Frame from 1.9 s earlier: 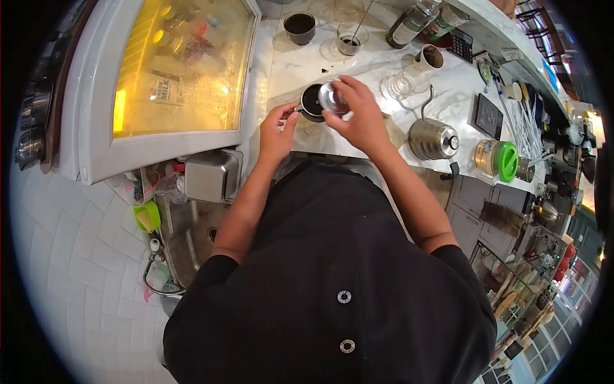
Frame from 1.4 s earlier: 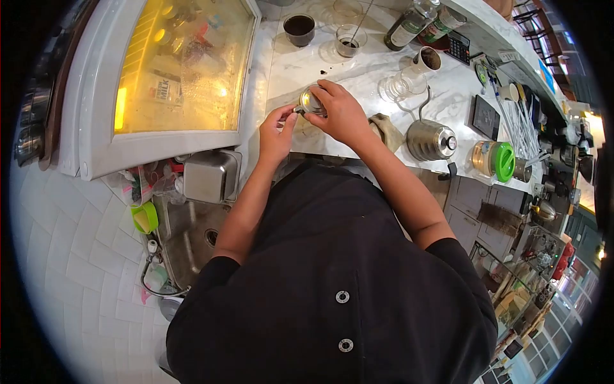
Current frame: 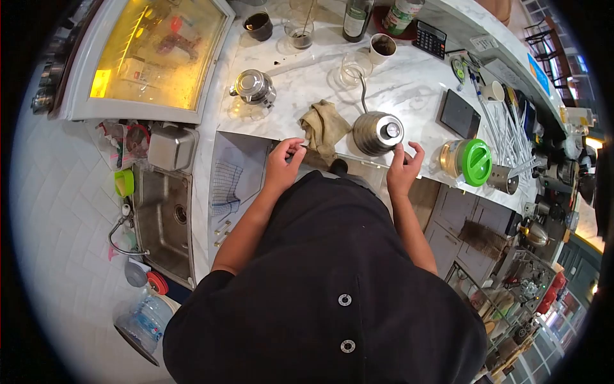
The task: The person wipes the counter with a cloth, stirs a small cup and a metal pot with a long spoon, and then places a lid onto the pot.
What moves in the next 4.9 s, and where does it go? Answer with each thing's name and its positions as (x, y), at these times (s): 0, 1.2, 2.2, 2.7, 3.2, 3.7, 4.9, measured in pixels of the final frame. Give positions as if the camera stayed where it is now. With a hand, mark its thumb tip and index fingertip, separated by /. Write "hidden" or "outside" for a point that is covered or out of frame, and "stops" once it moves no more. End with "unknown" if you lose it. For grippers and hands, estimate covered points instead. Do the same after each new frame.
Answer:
round metal lid: (250, 84) (250, 84) (250, 84) (250, 84) (250, 84) (252, 84) (257, 118)
small metal coffee filter pot: (254, 87) (254, 87) (254, 87) (254, 87) (254, 87) (255, 90) (260, 123)
steel gooseneck kettle: (377, 133) (344, 99) (406, 99) (400, 95) (395, 94) stops
beige cloth: (324, 128) (324, 128) (324, 128) (324, 128) (324, 128) (312, 119) (309, 87)
left hand: (303, 149)/(302, 141) (265, 131)/(266, 124) (314, 126)/(309, 117) (313, 126)/(309, 116) (278, 132)/(276, 124) (261, 115)/(251, 86) (268, 135)/(254, 110)
right hand: (399, 145)/(408, 144) (384, 112)/(396, 131) (432, 109)/(435, 123) (422, 106)/(425, 117) (399, 118)/(418, 118) (305, 134)/(314, 103) (313, 95)/(307, 71)

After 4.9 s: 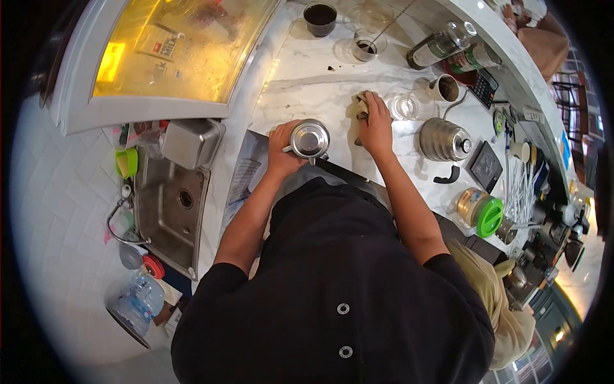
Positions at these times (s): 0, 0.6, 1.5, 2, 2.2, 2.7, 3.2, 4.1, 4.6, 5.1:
round metal lid: (309, 139) (276, 159) (240, 175) (235, 177) (229, 181) (219, 191) (209, 194) (216, 185) (269, 135) (305, 128)
small metal coffee filter pot: (309, 142) (279, 159) (246, 172) (241, 174) (235, 178) (225, 187) (217, 189) (225, 181) (275, 135) (306, 130)
beige cloth: (364, 109) (317, 135) (311, 80) (288, 139) (330, 95) (280, 117) (253, 115) (285, 131) (353, 122) (359, 119)
left hand: (311, 154)/(303, 124) (288, 164)/(274, 143) (258, 174)/(243, 153) (256, 182)/(234, 156) (247, 184)/(228, 162) (242, 196)/(219, 173) (234, 196)/(212, 175) (240, 190)/(219, 168) (283, 149)/(270, 122) (310, 140)/(301, 114)
right hand: (366, 119)/(368, 94) (328, 147)/(314, 124) (316, 89)/(307, 70) (293, 150)/(282, 134) (328, 108)/(328, 87) (284, 130)/(275, 112) (259, 121)/(248, 109) (288, 141)/(281, 124) (360, 138)/(358, 116) (366, 138)/(365, 114)

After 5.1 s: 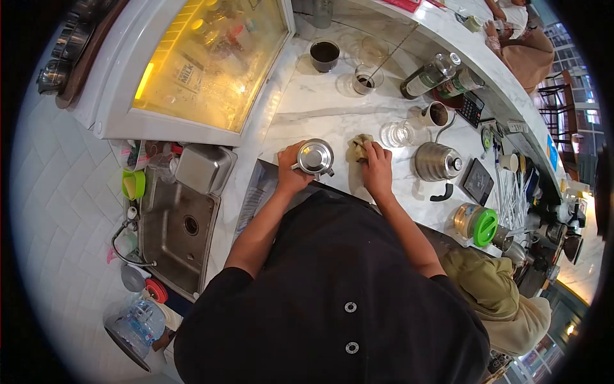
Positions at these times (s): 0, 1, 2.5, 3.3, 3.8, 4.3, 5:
beige cloth: (361, 148) (365, 163) stops
dark cup: (324, 56) (324, 56) (335, 34) (338, 26) stops
small clear glass with coffee: (365, 82) (365, 82) (365, 82) (365, 82) (365, 82) (359, 77) (302, 99)
long metal bar spoon: (391, 55) (391, 55) (391, 55) (391, 55) (391, 55) (388, 52) (287, 66)
left hand: (319, 168)/(310, 145) (305, 178)/(283, 150) (282, 168)/(266, 142) (285, 166)/(270, 141) (292, 166)/(283, 140) (285, 165)/(276, 141) (274, 165)/(262, 145)
right hand: (367, 164)/(366, 143) (362, 166)/(379, 144) (330, 37)/(340, 12) (330, 27)/(346, 8) (361, 80)/(386, 66) (347, 82)/(370, 62) (306, 109)/(290, 81)

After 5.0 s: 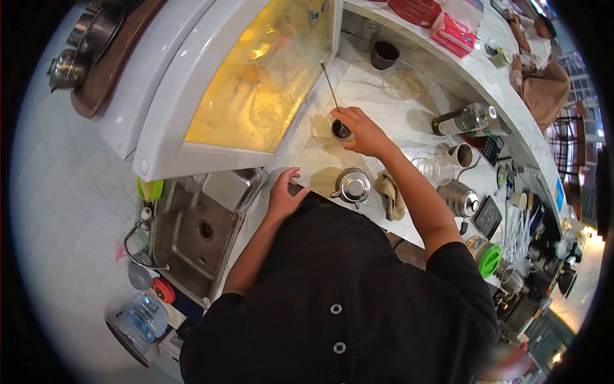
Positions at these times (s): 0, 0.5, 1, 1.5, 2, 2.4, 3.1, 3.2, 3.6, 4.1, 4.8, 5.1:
round metal lid: (354, 186) (354, 186) (354, 186) (354, 186) (354, 187) (358, 188) (377, 153) stops
small clear glass with coffee: (342, 128) (324, 149) stops
long metal bar spoon: (331, 91) (292, 128) (283, 146) (286, 145) (286, 145) (286, 145) (286, 145) (286, 145) (286, 145) (283, 144) (398, 180) (404, 201)
left hand: (308, 191)/(298, 170) (304, 200)/(292, 185) (306, 203)/(295, 188) (322, 202)/(316, 185) (334, 200)/(331, 193) (335, 201)/(332, 193) (321, 200)/(316, 187) (318, 200)/(314, 187) (311, 199)/(307, 190) (300, 194)/(297, 185) (319, 203)/(318, 189) (333, 200)/(332, 190)
right hand: (347, 140)/(335, 110) (334, 159)/(306, 142) (334, 161)/(308, 157) (363, 179)/(366, 155) (352, 207)/(357, 178) (355, 205)/(361, 177) (374, 163)/(378, 146) (374, 163)/(378, 146) (371, 150)/(377, 134) (280, 154)/(287, 149) (420, 190)/(413, 187) (418, 207)/(413, 204)

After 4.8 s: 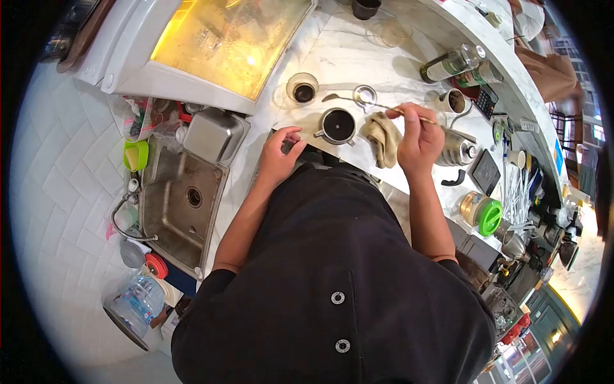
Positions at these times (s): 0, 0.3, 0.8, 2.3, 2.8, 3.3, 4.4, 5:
long metal bar spoon: (382, 107) (392, 130) (381, 135) (376, 137) (367, 121) (376, 142) (364, 132) (375, 144)
left hand: (302, 144)/(300, 130) (315, 139)/(314, 129) stops
right hand: (406, 110)/(399, 108) (407, 132)/(402, 131) (377, 135)/(379, 136) (378, 144)/(379, 135) (369, 124)/(366, 117) (373, 143)/(372, 134) (362, 140)/(360, 132) (376, 145)/(375, 137)

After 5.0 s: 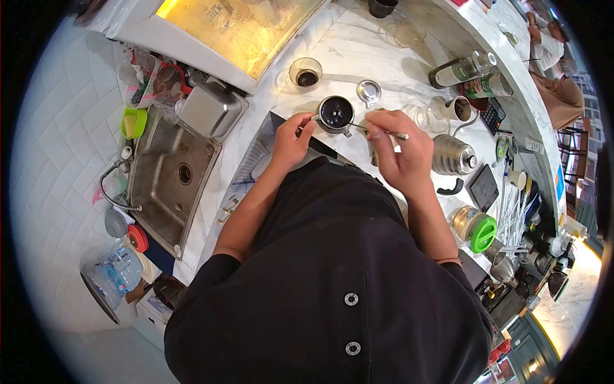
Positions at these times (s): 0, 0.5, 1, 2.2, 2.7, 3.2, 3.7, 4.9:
long metal bar spoon: (369, 129) (380, 106) (366, 126) (355, 103) (370, 117) (367, 96) (348, 107) (378, 101)
right hand: (370, 127)/(369, 117) (387, 107)/(383, 99) (355, 127)/(354, 114) (358, 101)/(353, 93) (383, 112)/(381, 102) (387, 98)/(385, 86) (353, 98)/(355, 87) (394, 104)/(402, 93)

